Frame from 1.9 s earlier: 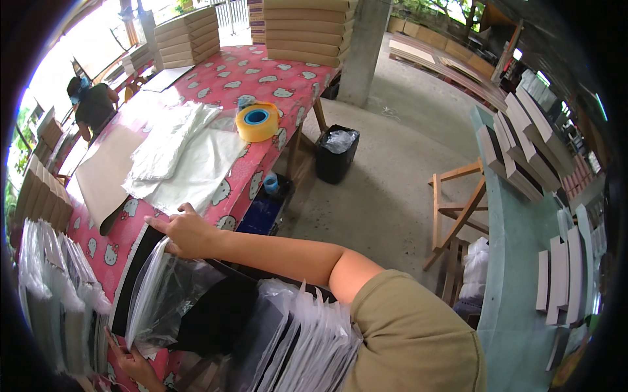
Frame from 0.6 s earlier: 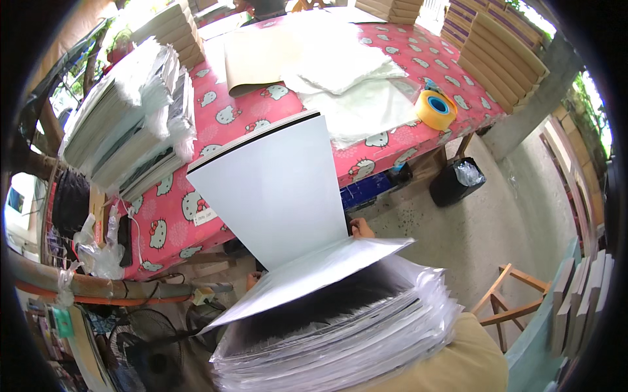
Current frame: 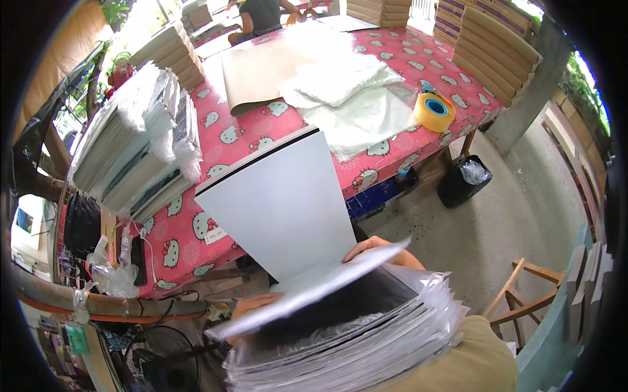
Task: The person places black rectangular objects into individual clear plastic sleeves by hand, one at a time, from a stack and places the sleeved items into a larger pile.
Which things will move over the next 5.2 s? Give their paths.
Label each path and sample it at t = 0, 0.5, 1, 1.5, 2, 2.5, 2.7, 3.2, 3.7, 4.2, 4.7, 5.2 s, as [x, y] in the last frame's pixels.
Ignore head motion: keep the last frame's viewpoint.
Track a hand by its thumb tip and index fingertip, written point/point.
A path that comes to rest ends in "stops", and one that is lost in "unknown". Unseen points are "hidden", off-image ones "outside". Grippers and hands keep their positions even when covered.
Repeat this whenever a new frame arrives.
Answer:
white and black board: [314, 286] [320, 296] [320, 291] [289, 322] stops
clear plastic sleeve: [314, 286] [320, 296] [320, 291] [289, 322] stops
white and black board: [285, 206] [285, 206] [285, 206] [285, 206] [285, 206] [285, 206] [285, 206] [285, 206] [285, 206] [285, 206] [286, 218] [286, 230]
clear plastic sleeve: [363, 120] [360, 119] [353, 122] [287, 187] [283, 216] [284, 235] [283, 247] [282, 219] [242, 264] [257, 274] [271, 199] [272, 220]
left hand: [266, 319]/[271, 297] [281, 307]/[286, 293] [274, 304]/[278, 289] [270, 220]/[252, 182] [246, 209]/[253, 204] [252, 210]/[256, 206] [247, 216]/[257, 213] [222, 241]/[210, 223] [160, 253]/[175, 232] [212, 299]/[230, 272] [205, 208]/[196, 194] [188, 225]/[199, 220]
right hand: [359, 257]/[348, 253] [351, 152]/[352, 148] [362, 123]/[360, 121] [246, 192]/[245, 196] [269, 205]/[275, 204] [267, 203]/[269, 200] [267, 208]/[271, 213] [342, 103]/[330, 117] [327, 282]/[319, 281] [371, 232]/[328, 232] [346, 141]/[337, 134] [345, 174]/[337, 172]

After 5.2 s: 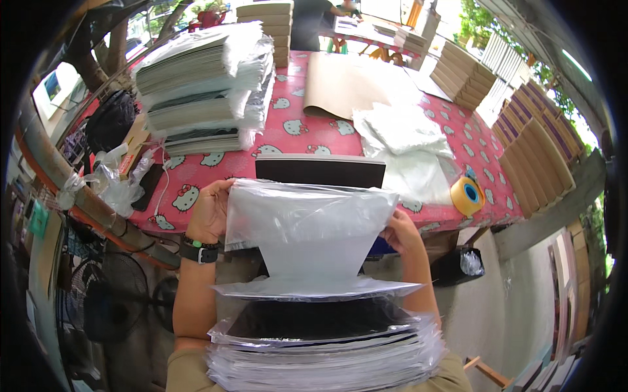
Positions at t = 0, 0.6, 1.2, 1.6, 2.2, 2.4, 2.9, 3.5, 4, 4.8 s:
white and black board: [312, 233] [318, 283] [324, 309] [299, 312] [301, 306] [318, 307] stops
clear plastic sleeve: [312, 218] [318, 283] [321, 310] [299, 312] [301, 306] [318, 307] stops
clear plastic sleeve: hidden [413, 179] [413, 179] [413, 179] [405, 176] [416, 179] [353, 233] [340, 249] [332, 257] [322, 244]
left hand: [229, 182]/[241, 183] [262, 270]/[267, 273] [259, 278]/[288, 271] [278, 284]/[285, 285] [279, 282]/[283, 282] [273, 272]/[275, 261] [322, 217]/[321, 218] [314, 209]/[315, 208] [293, 202]/[294, 219] [285, 218]/[292, 210]
right hand: [382, 211]/[376, 206] [366, 274]/[362, 271] [353, 298]/[332, 293] [364, 235]/[361, 234] [411, 183]/[414, 180] [406, 206]/[403, 200] [341, 188]/[333, 182] [325, 209]/[326, 212] [309, 221]/[314, 220] [321, 209]/[323, 208]

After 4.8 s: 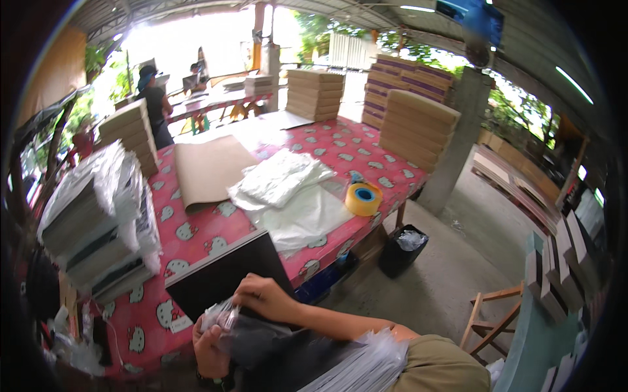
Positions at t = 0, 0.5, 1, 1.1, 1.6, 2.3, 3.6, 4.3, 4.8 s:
black and white board: [231, 279] [231, 279] [231, 279] [231, 279] [231, 279] [249, 327] [278, 342] [293, 369] [294, 370]
clear plastic sleeve: [247, 333] [242, 319] [223, 354] [203, 362] [214, 356] [240, 322] [274, 343] [294, 368] [294, 370]
left hand: [213, 324]/[215, 314] [202, 324]/[203, 320] [192, 352]/[208, 337] [150, 343]/[159, 325] [146, 345]/[155, 326] [181, 328]/[172, 316] [179, 359]/[195, 344] [258, 377]/[267, 372] [259, 377]/[268, 371]
right hand: [238, 300]/[239, 298] [299, 238]/[287, 243] [297, 337]/[297, 335] [325, 339]/[322, 339] [348, 316]/[315, 324] [302, 256]/[301, 254] [327, 283]/[310, 302] [287, 242]/[286, 241] [300, 225]/[299, 225]

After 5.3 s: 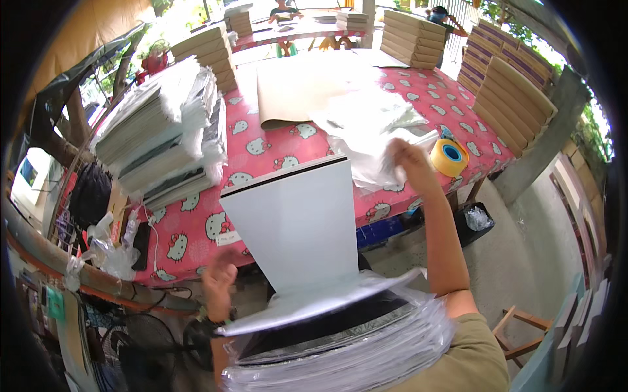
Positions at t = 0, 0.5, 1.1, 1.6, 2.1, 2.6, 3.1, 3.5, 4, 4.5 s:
white and black board: [299, 225] [299, 225] [299, 225] [299, 225] [299, 225] [299, 225] [299, 225] [299, 225] [299, 225] [304, 245]
clear plastic sleeve: [378, 157] [273, 248] [273, 242] [276, 236] [279, 236] [310, 212] [292, 217] [264, 255] [301, 263] [294, 232]
clear plastic sleeve: [378, 157] [290, 239] [286, 237] [288, 235] [290, 237] [277, 262] [204, 248] hidden hidden hidden
clear plastic sleeve: [378, 157] [290, 239] [286, 237] [288, 235] [290, 237] [277, 262] [204, 248] hidden hidden hidden
left hand: [243, 271]/[236, 248] [273, 216]/[272, 210] [278, 193]/[283, 192] [286, 206]/[289, 201] [270, 207]/[281, 206] [202, 247]/[205, 239] [298, 256]/[287, 237] [206, 255]/[226, 248] [220, 244]/[227, 230] [229, 225]/[225, 205]
right hand: [392, 160]/[384, 160] [275, 175]/[269, 178] [299, 187]/[301, 188] [299, 195]/[305, 203] [299, 195]/[305, 198] [409, 161]/[402, 172] [289, 243]/[287, 241] [367, 222]/[353, 225] [385, 208]/[367, 205] [370, 181]/[367, 170]

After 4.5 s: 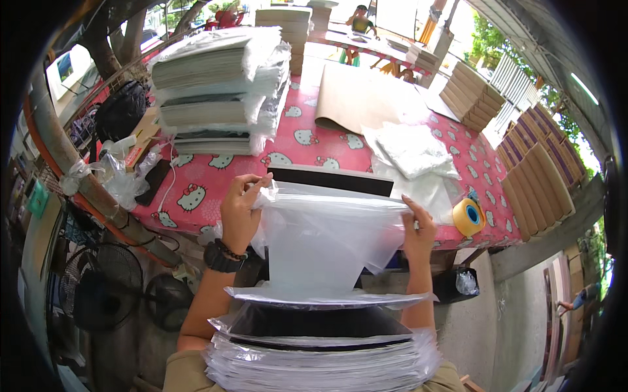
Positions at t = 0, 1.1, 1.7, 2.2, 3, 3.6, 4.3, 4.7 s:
white and black board: [324, 243] [328, 305] [315, 311] stops
clear plastic sleeve: [329, 227] [329, 305] [315, 311] stops
clear plastic sleeve: hidden [252, 269] [258, 222] [313, 226] [316, 233] [326, 238] [321, 244] [316, 252]
clear plastic sleeve: hidden [252, 269] [258, 222] [313, 226] [311, 231] [320, 245] [223, 256] [205, 275]
left hand: [260, 197]/[266, 175] [255, 268]/[248, 266] [256, 159]/[291, 150] [318, 206]/[318, 203] [315, 206]/[323, 212] [311, 203]/[326, 207] [175, 212]/[183, 200] [309, 239]/[311, 243]
right hand: [404, 208]/[405, 198] [370, 265]/[371, 262] [332, 258]/[332, 257] [332, 209]/[331, 211] [338, 207]/[340, 212] [368, 191]/[361, 200] [403, 185]/[400, 195] [341, 213]/[343, 215]

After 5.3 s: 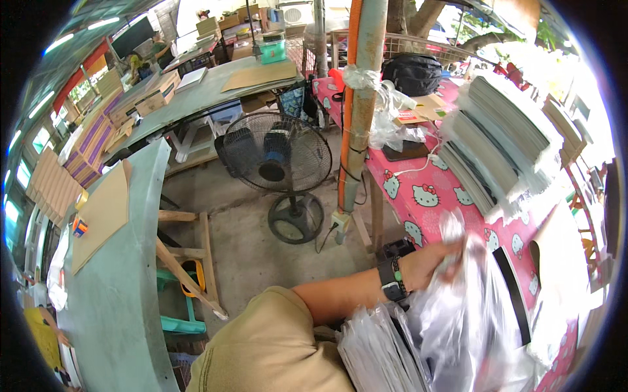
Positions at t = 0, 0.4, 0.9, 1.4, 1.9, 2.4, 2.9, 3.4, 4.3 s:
black and white board: [505, 289] [505, 289] [486, 318] [467, 328] [469, 324] [435, 330] [397, 342] [396, 346] [464, 381]
clear plastic sleeve: [466, 314] [486, 328] [502, 316] [487, 325] [473, 323] [436, 330] [399, 343] [396, 346] [464, 381]
clear plastic sleeve: [446, 269] [437, 289] [431, 294] [408, 285] [405, 277] [377, 269] [377, 274] [393, 243] [478, 312]
left hand: [465, 247]/[474, 261] [465, 278]/[479, 259] [472, 260]/[497, 251] [447, 272]/[443, 275] [414, 286]/[418, 285] [389, 298]/[393, 294] [381, 294]/[388, 289] [399, 193]/[403, 183] [491, 312]/[490, 308]
right hand: [450, 353]/[460, 342] [498, 372]/[500, 371] [505, 364]/[524, 354] [477, 376]/[481, 368] [460, 382]/[465, 375] [407, 375]/[408, 373] [482, 388]/[483, 363] [407, 354]/[404, 348] [498, 313]/[493, 315]

